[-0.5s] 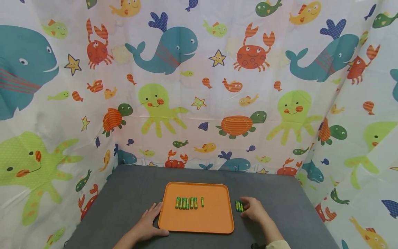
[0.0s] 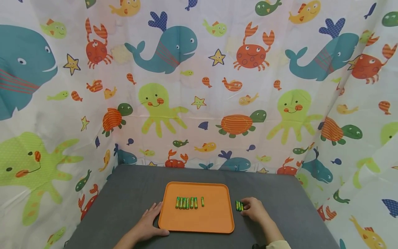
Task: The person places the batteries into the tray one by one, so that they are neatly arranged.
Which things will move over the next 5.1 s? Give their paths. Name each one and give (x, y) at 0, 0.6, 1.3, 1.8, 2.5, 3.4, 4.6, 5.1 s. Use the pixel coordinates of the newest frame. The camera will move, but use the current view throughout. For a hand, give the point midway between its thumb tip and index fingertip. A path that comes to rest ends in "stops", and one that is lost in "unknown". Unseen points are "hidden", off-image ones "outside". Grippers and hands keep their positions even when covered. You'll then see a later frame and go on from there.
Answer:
green battery: (242, 207) (240, 203) (221, 198) (208, 202) (199, 202) stops
right hand: (242, 207) (240, 201) (222, 198) (209, 201) (201, 201) (208, 198) (241, 206) (239, 207)

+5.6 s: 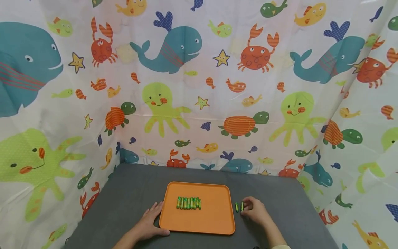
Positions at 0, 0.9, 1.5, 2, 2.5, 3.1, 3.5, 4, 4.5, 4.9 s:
green battery: (242, 206) (225, 195) (209, 198) (203, 202) stops
right hand: (243, 206) (226, 195) (210, 198) (203, 202) (202, 201) (215, 192) (230, 190) (242, 209) (236, 206) (234, 207)

